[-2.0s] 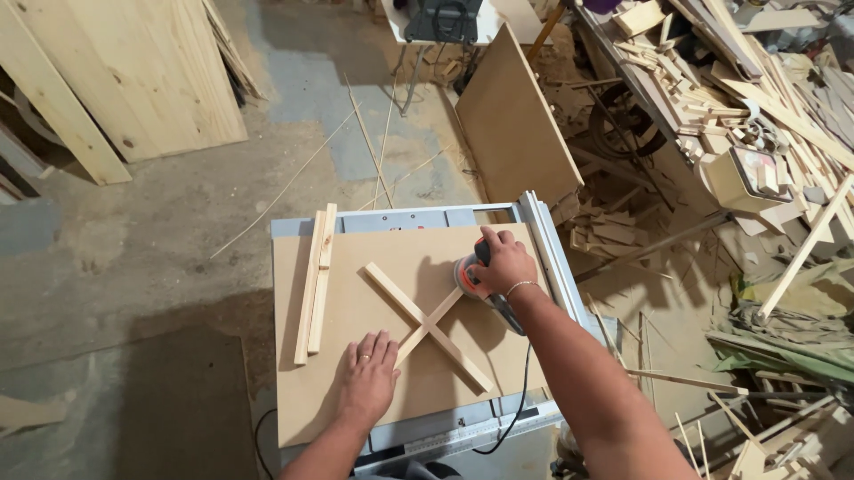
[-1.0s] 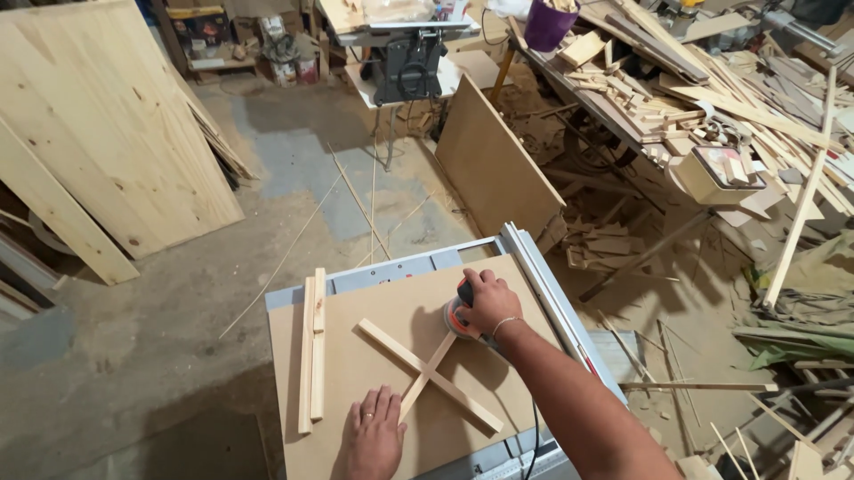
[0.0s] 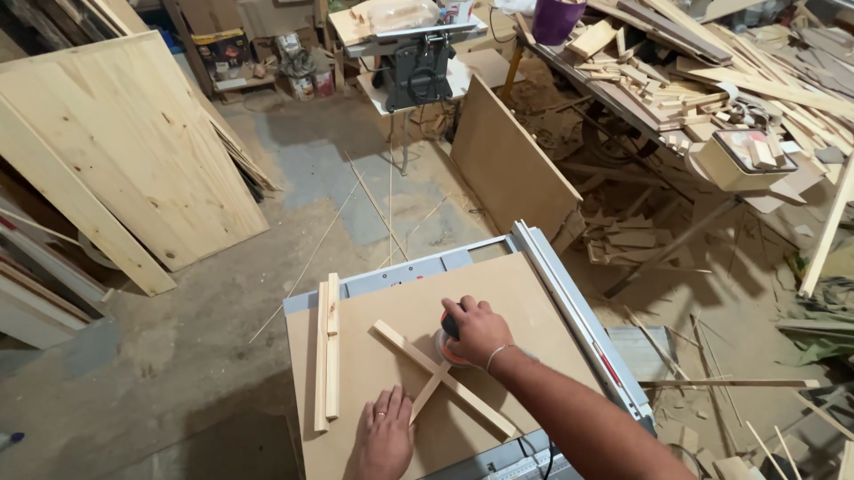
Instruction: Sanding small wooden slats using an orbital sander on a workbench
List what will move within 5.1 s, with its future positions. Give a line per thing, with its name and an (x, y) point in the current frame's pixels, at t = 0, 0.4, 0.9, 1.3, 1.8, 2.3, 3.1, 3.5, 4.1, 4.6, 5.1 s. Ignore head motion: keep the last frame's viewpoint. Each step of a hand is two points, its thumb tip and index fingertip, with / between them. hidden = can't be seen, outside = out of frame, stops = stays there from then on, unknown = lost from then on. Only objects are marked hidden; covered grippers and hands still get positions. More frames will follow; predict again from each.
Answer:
orange and black orbital sander: (454, 339) (466, 322) (457, 335) (452, 347) (450, 351) (446, 353) (473, 319) (460, 332) (453, 349) (458, 341) (481, 317)
right hand: (452, 344)/(446, 304) (465, 323)/(462, 285) (456, 339)/(451, 299) (454, 351)/(446, 309) (450, 357)/(442, 316) (445, 362)/(439, 320) (474, 320)/(473, 282) (462, 336)/(459, 296) (456, 355)/(450, 315) (459, 348)/(457, 307) (483, 318)/(483, 281)

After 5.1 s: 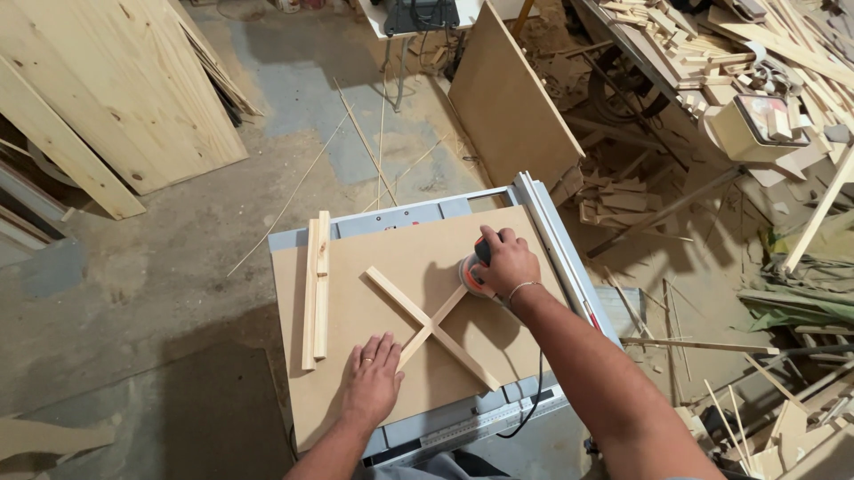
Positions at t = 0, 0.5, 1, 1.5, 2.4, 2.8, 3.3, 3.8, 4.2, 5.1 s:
orange and black orbital sander: (478, 268) (444, 304) (408, 300) (372, 266) (458, 346) (499, 386) (452, 344) (454, 293) (452, 289) (441, 294)
right hand: (480, 269)/(483, 231) (443, 311)/(442, 270) (407, 308)/(401, 265) (370, 270)/(361, 231) (455, 356)/(455, 316) (496, 397)/(499, 356) (451, 357)/(451, 313) (454, 302)/(458, 260) (452, 295)/(454, 254) (442, 304)/(441, 263)

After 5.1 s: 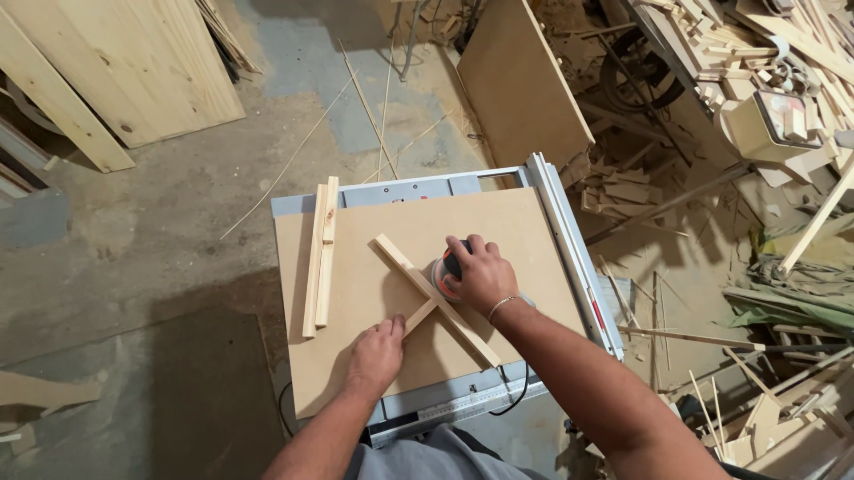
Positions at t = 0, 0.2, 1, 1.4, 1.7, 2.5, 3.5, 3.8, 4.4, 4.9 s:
orange and black orbital sander: (450, 272) (457, 266) (469, 267) (475, 262) (484, 251) (401, 255) (469, 266) (489, 249) (423, 271) (385, 243)
right hand: (450, 282)/(452, 241) (458, 275)/(463, 234) (466, 275)/(473, 234) (474, 268)/(482, 229) (485, 253)/(492, 216) (400, 261)/(399, 218) (471, 270)/(478, 232) (490, 249)/(501, 211) (421, 281)/(422, 239) (382, 251)/(378, 212)

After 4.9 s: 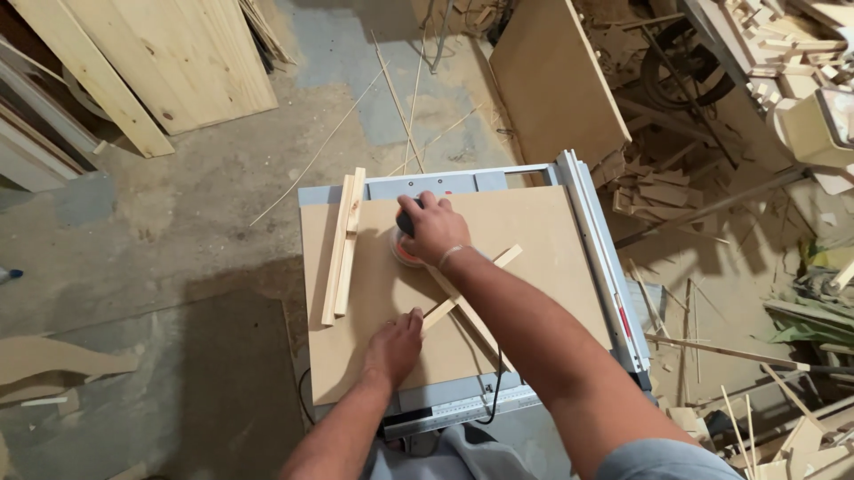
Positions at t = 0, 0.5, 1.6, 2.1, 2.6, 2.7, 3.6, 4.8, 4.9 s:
orange and black orbital sander: (410, 237) (471, 287) (475, 301) (489, 310) (500, 299) (506, 290) (505, 246) (512, 222) (506, 231)
X-shaped wooden slat cross: (455, 299) (457, 299) (459, 298) (469, 305) (477, 312) (479, 314) (469, 293) stops
left hand: (421, 338)/(419, 315) (416, 333)/(419, 311) (413, 334)/(417, 311) (433, 285)/(438, 266) (434, 322)/(429, 317) (433, 334)/(432, 338) (451, 334)/(443, 317) (453, 329)/(448, 305) (453, 329)/(448, 305)
right hand: (407, 244)/(404, 205) (471, 296)/(474, 255) (473, 310)/(478, 270) (485, 322)/(492, 281) (496, 306)/(508, 267) (504, 297)/(514, 260) (509, 246)/(519, 213) (517, 221)/(523, 185) (509, 230)/(515, 193)

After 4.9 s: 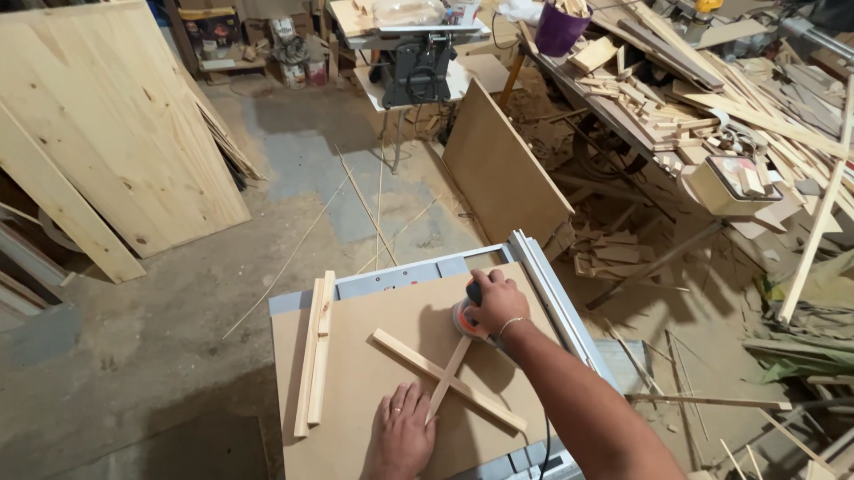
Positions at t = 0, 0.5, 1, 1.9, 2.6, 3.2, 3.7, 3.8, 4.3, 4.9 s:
orange and black orbital sander: (471, 311) (451, 375) (467, 324) (449, 355) (472, 371) (437, 379) (489, 328) (493, 325) (451, 366) (490, 321)
left hand: (436, 418)/(427, 393) (446, 418)/(419, 389) (436, 420)/(427, 399) (430, 407)/(414, 384) (413, 399)/(398, 390) (419, 423)/(405, 422) stops
right hand: (474, 310)/(473, 274) (450, 387)/(446, 345) (466, 327)/(469, 289) (448, 364)/(451, 323) (470, 377)/(476, 336) (433, 391)/(436, 348) (490, 330)/(496, 293) (493, 325)/(500, 290) (452, 370)/(450, 331) (491, 323)/(493, 286)

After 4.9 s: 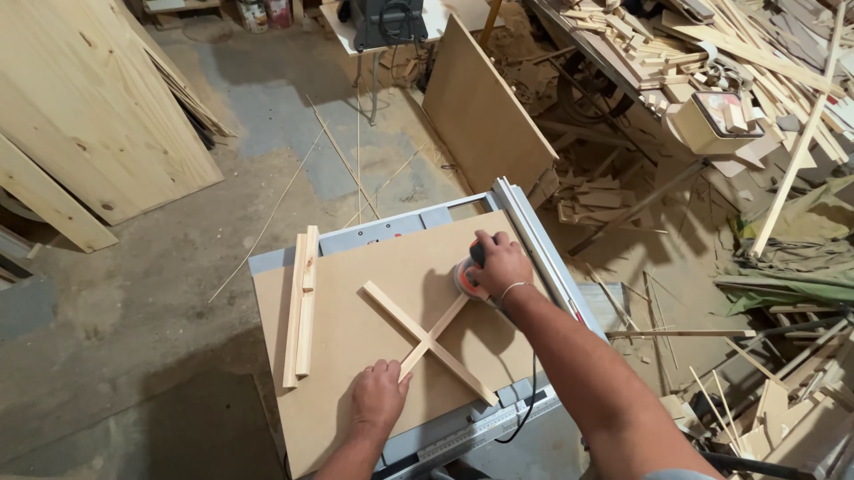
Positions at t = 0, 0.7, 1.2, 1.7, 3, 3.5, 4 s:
orange and black orbital sander: (474, 271) (441, 315) (467, 284) (473, 274) (426, 319) (461, 274) (456, 282)
right hand: (475, 273)/(477, 236) (441, 321)/(439, 284) (468, 288)/(469, 250) (474, 275)/(473, 240) (422, 329)/(419, 290) (462, 276)/(461, 239) (456, 287)/(456, 249)

